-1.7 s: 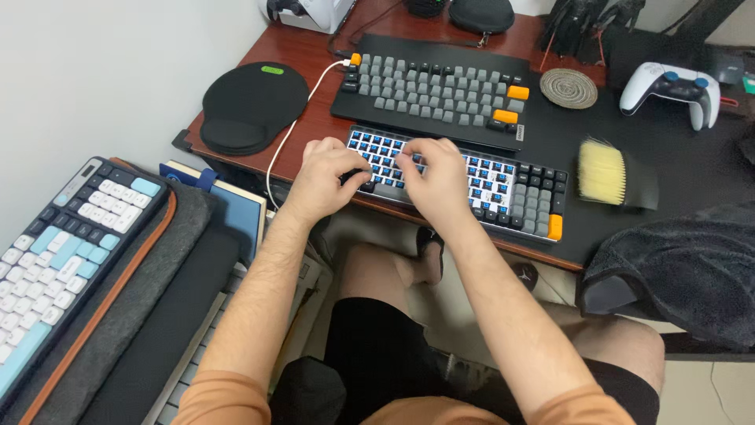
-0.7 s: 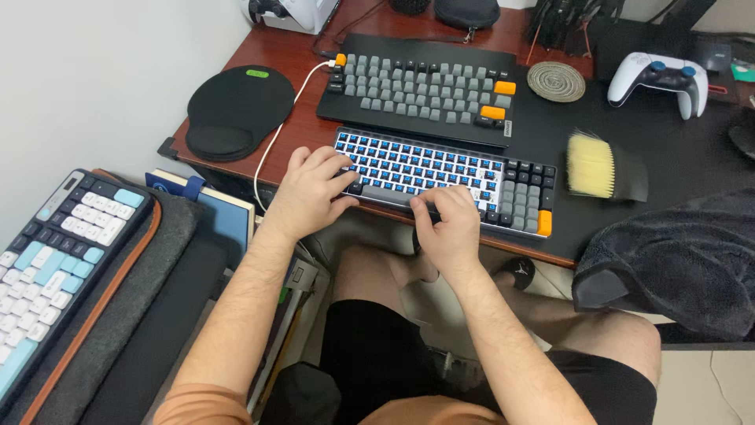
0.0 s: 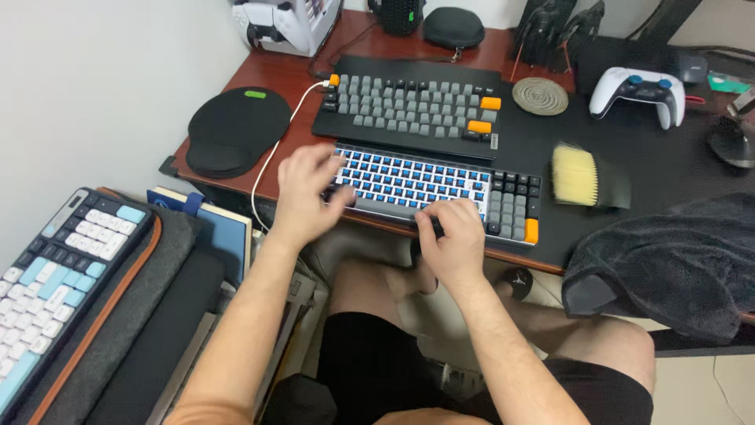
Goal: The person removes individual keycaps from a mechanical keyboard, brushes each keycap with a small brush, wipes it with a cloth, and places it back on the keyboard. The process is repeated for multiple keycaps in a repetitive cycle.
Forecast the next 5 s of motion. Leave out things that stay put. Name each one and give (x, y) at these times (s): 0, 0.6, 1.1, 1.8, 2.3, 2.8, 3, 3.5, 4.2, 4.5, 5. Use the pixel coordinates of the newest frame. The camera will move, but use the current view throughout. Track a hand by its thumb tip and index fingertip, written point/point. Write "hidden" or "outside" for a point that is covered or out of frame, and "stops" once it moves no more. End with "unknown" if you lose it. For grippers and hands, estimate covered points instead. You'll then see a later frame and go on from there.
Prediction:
yellow-bristled brush with black handle: (589, 177) (589, 177) (587, 190) (601, 262) (599, 288) (647, 285) (566, 313) (466, 244) (318, 209) (308, 205) (316, 203)
gray keycap: (357, 120) (362, 122) (376, 121) (551, 211) (542, 276) (551, 271) (543, 255) (409, 248) (269, 260) (274, 253) (283, 254)
left hand: (347, 194)/(339, 164) (360, 130)/(364, 115) (378, 126)/(376, 115) (550, 216)/(556, 210) (539, 277)/(545, 266) (542, 273)/(550, 262) (526, 260)/(538, 248) (412, 249)/(395, 199) (271, 253)/(219, 227) (275, 253)/(224, 226) (286, 254)/(242, 225)
right hand: (420, 212)/(426, 214) (462, 223)/(469, 224) (575, 189)/(642, 184) (579, 253)/(638, 245) (581, 298)/(646, 294) (600, 287)/(658, 286) (545, 305)/(598, 294) (475, 252)/(511, 215) (310, 231)/(348, 191) (301, 229)/(330, 186) (304, 231)/(333, 191)

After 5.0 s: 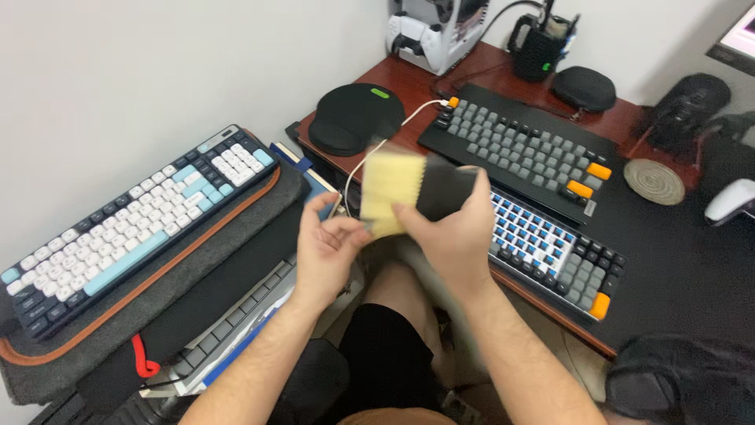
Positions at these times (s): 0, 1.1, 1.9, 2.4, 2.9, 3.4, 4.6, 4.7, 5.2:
yellow-bristled brush with black handle: (416, 190) (700, 284) stops
dark gray cloth: (684, 380) outside outside outside outside outside outside outside (715, 386)
gray keycap: (367, 226) (621, 326) (647, 330) (658, 338) (659, 338) (667, 333) (511, 225) (457, 188) (437, 198)
left hand: (366, 227)/(338, 190) (623, 337)/(636, 321) (649, 337)/(668, 328) (654, 338)/(675, 332) (655, 341)/(672, 333) (662, 342)/(677, 332) (511, 236)/(515, 218) (459, 201)/(465, 188) (442, 206)/(444, 196)
right hand: (396, 211)/(431, 186) (619, 354)/(643, 378) (677, 352)/(681, 348) (687, 350)/(687, 345) (689, 345)/(689, 341) (693, 343)/(686, 337) (643, 312)/(669, 309) (638, 318)/(671, 309) (501, 264)/(509, 264)

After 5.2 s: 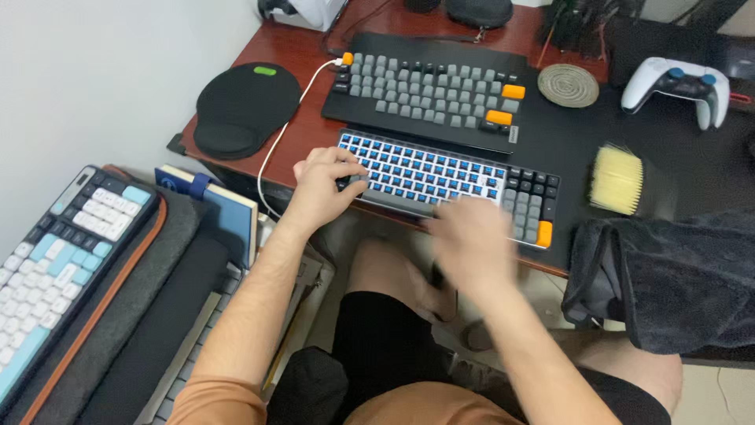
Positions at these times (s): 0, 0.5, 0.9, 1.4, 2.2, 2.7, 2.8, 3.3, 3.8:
yellow-bristled brush with black handle: (630, 182) (630, 182) (630, 182) (630, 182) (630, 182) (623, 187) (617, 184) (654, 179) (580, 294)
gray keycap: (381, 105) (381, 105) (381, 105) (381, 105) (381, 105) (378, 110) (375, 109) (433, 139) (512, 283)
left hand: (363, 187)/(362, 177) (362, 186)/(364, 181) (361, 209)/(364, 186) (358, 208)/(365, 182) (368, 130)/(366, 113) (375, 117)/(378, 103) (374, 117)/(375, 108) (430, 157)/(433, 140) (507, 290)/(516, 275)
right hand: (438, 230)/(446, 228) (373, 205)/(369, 188) (374, 208)/(371, 186) (377, 210)/(380, 190) (397, 220)/(403, 202) (611, 181)/(677, 187) (597, 191)/(671, 190) (631, 184)/(704, 185) (548, 303)/(606, 300)

